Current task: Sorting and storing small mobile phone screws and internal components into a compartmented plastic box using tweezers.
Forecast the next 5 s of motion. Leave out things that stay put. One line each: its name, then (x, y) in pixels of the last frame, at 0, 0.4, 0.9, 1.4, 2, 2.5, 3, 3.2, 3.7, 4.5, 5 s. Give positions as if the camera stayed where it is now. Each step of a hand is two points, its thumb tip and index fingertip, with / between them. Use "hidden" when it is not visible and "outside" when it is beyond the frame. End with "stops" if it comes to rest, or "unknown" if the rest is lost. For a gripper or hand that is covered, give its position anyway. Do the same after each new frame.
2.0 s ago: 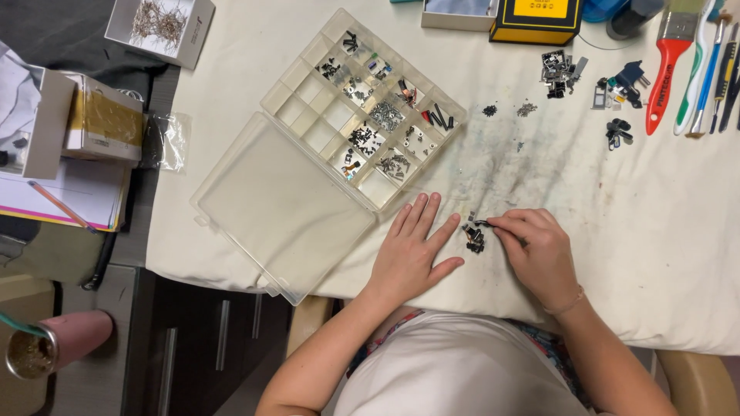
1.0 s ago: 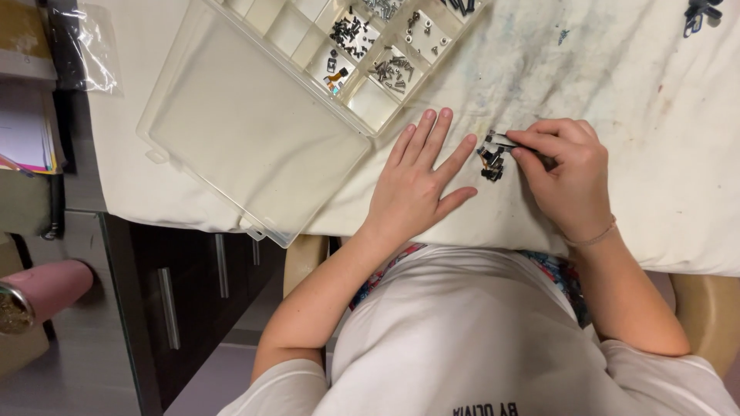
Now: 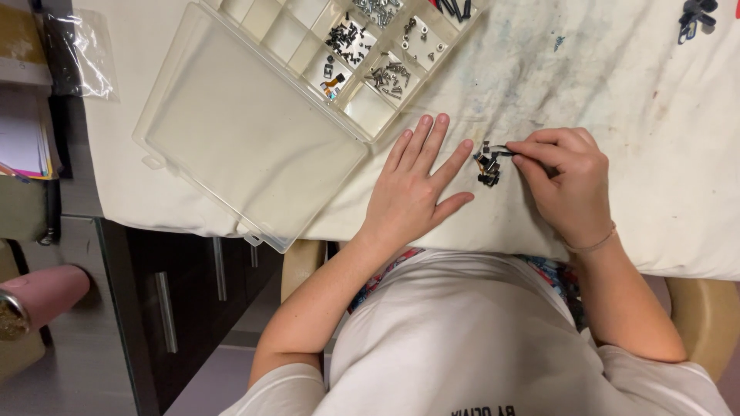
black curved tweezers: (520, 154) (459, 98) (461, 56) (526, 156) (526, 156) (469, 87) (398, 53) (509, 93) (517, 164) (521, 175) (519, 162)
tiny dark phone component: (486, 147) (414, 102) hidden hidden hidden hidden hidden hidden hidden hidden hidden
tiny dark phone component: hidden hidden hidden (502, 153) (498, 154) (430, 87) hidden hidden hidden hidden hidden
small black camera module: hidden hidden hidden (478, 157) (478, 157) (478, 157) (478, 157) (478, 157) (478, 157) (473, 182) (464, 165)
large square camera module: hidden hidden hidden hidden hidden hidden hidden hidden hidden (490, 177) (496, 138)
left hand: (474, 194)/(472, 142) (474, 194)/(467, 145) (477, 194)/(466, 143) (476, 193)/(466, 143) (475, 194)/(465, 144) (472, 193)/(461, 143) (463, 194)/(452, 151) (471, 190)/(461, 141) (474, 190)/(466, 141) (477, 184)/(477, 161) (471, 170)/(469, 159)
right hand: (516, 153)/(510, 145) (450, 97)/(445, 86) (459, 58)/(447, 47) (528, 155)/(519, 149) (528, 151)/(518, 150) (454, 87)/(449, 81) (401, 50)/(384, 47) (504, 94)/(496, 81) (516, 165)/(504, 159) (503, 186)/(500, 165) (501, 159)/(497, 152)

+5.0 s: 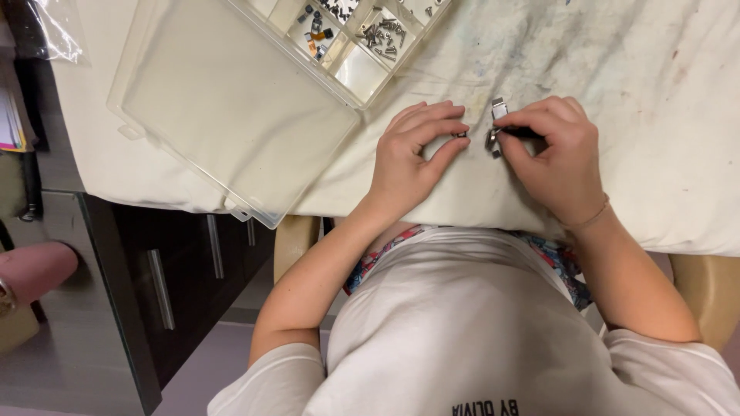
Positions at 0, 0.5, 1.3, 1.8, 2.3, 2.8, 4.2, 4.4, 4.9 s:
black curved tweezers: (520, 132) (492, 126) (420, 28) outside (567, 110) (536, 115) (525, 111) (489, 59) (432, 26)
small black camera module: (461, 135) (456, 124) (386, 30) hidden hidden hidden hidden hidden hidden
large square camera module: (499, 109) (499, 109) (499, 109) (499, 109) (499, 109) (499, 109) (482, 108) (441, 62) (322, 51)
left hand: (469, 140)/(467, 129) (450, 127)/(452, 114) (450, 134)/(450, 115) (464, 164)/(459, 122) (473, 180)/(489, 128) (475, 182)/(483, 125) (474, 180)/(479, 121) (471, 177)/(471, 117) (463, 174)/(463, 122)
right hand: (502, 129)/(497, 121) (486, 124)/(471, 103) (409, 38)/(396, 15) outside (562, 112)/(549, 88) (536, 115)/(520, 95) (521, 106)/(507, 97) (479, 58)/(463, 48) (430, 21)/(408, 10)

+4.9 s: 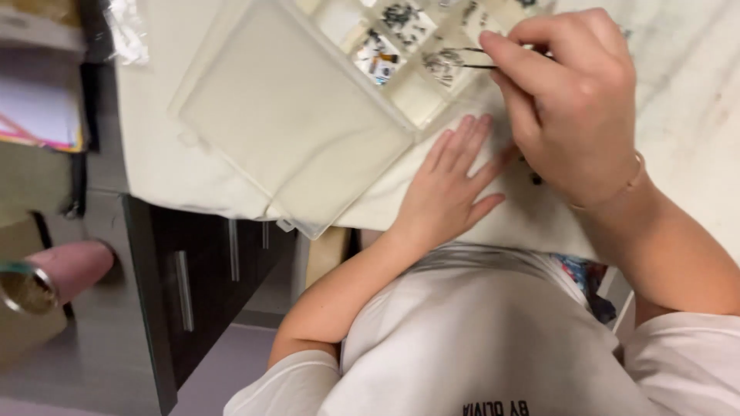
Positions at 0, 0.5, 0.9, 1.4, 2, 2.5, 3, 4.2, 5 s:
black curved tweezers: (509, 61) (568, 193) (572, 201) (425, 52) (572, 177) (569, 175) (568, 160) (553, 135) (405, 36)
small square black module with connector: (536, 179) (536, 179) (538, 187) (386, 63) hidden hidden hidden hidden hidden
black rectangular earpiece speaker: (533, 157) (533, 157) (533, 157) (533, 158) (532, 159) (533, 153) (528, 145) (513, 127) (355, 54)
left hand: (503, 196)/(510, 147) (502, 195)/(516, 149) (503, 197)/(515, 150) (500, 198)/(500, 159) (529, 172)/(533, 151) (532, 160)/(531, 153) (517, 146)/(520, 144) (502, 142)/(502, 133) (479, 139)/(484, 150)
right hand: (506, 56)/(488, 45) (567, 194)/(560, 182) (566, 198)/(559, 186) (418, 49)/(399, 42) (569, 172)/(561, 163) (568, 171)/(559, 165) (566, 162)/(561, 148) (547, 134)/(537, 123) (416, 31)/(376, 41)

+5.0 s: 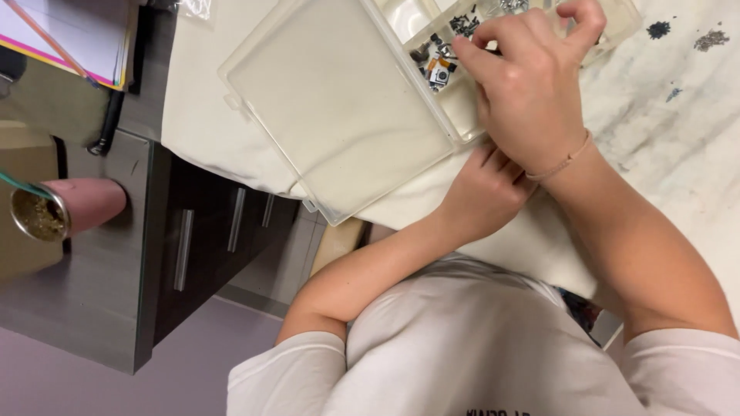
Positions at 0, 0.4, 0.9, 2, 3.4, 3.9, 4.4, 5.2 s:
black curved tweezers: (481, 50) (655, 164) (610, 206) (612, 205) (595, 207) (590, 207) (542, 115) outside
small round vibration motor: (563, 198) (563, 198) (563, 198) (563, 198) (563, 198) (563, 198) (489, 102) hidden
left hand: (522, 163)/(524, 175) (546, 177)/(548, 172) (554, 193)/(558, 194) (567, 192)/(563, 191) (528, 197)/(538, 143) (533, 197)/(539, 143) (531, 195)/(537, 145) (555, 191)/(544, 161)
right hand: (492, 48)/(451, 49) (639, 155)/(633, 135) (604, 206)/(595, 192) (601, 200)/(595, 190) (594, 208)/(589, 195) (587, 206)/(584, 191) (530, 109)/(521, 96) outside

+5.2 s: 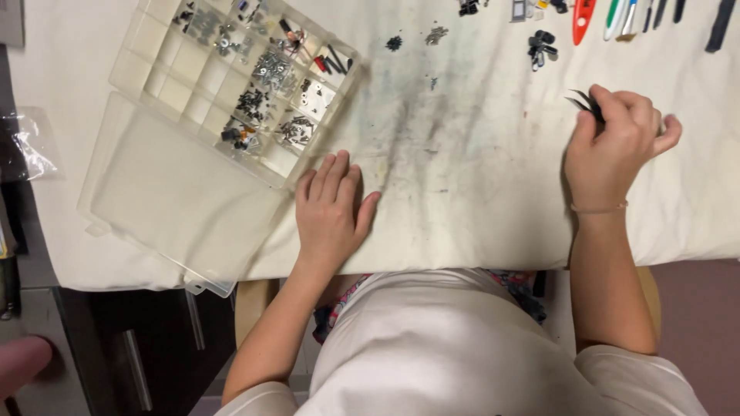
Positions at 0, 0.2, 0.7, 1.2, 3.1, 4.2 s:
black curved tweezers: (594, 110) (615, 121) (615, 121) (615, 121) hidden (384, 151)
black oval lens cover: (545, 38) (545, 38) (539, 45) (510, 100) (355, 145) (368, 148)
left hand: (376, 192)/(357, 172) (375, 194)/(358, 174) (372, 199)/(356, 176) (372, 202)/(354, 173) (377, 219)/(338, 174) (376, 222)/(335, 171)
right hand: (583, 113)/(586, 92) (547, 71)/(560, 41) (529, 48)/(529, 36) (501, 102)/(494, 95) (571, 137)/(573, 124) (386, 152)/(382, 142)

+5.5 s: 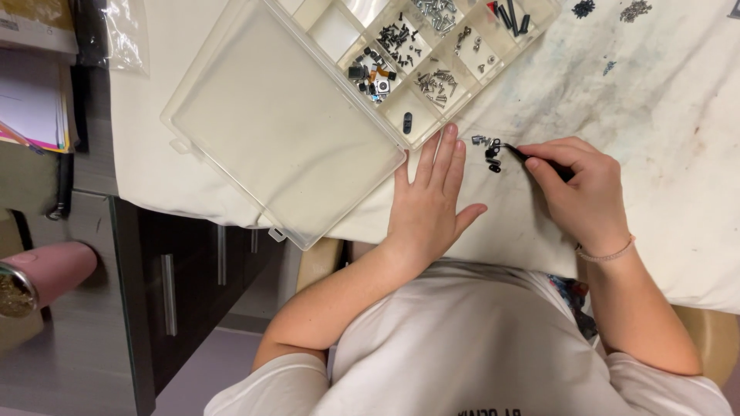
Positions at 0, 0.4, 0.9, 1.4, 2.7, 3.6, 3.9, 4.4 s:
black curved tweezers: (539, 161) (522, 151) (537, 127) (522, 145) (479, 142) (513, 143) stops
black lens frame with holes: (495, 146) (483, 135) (396, 118) stops
small gray metal bracket: (478, 140) (478, 140) (478, 140) (478, 140) (440, 127) (477, 140) stops
left hand: (485, 205)/(460, 140) (486, 206)/(460, 142) (486, 206)/(461, 142) (486, 206)/(461, 141) (471, 169)/(468, 162) (478, 184)/(448, 146) stops
right hand: (531, 160)/(521, 149) (519, 147)/(510, 138) (539, 127)/(531, 118) (530, 145)/(515, 139) (482, 137)/(472, 130) (514, 139)/(503, 137) (519, 138)/(509, 134) (519, 141)/(511, 139)

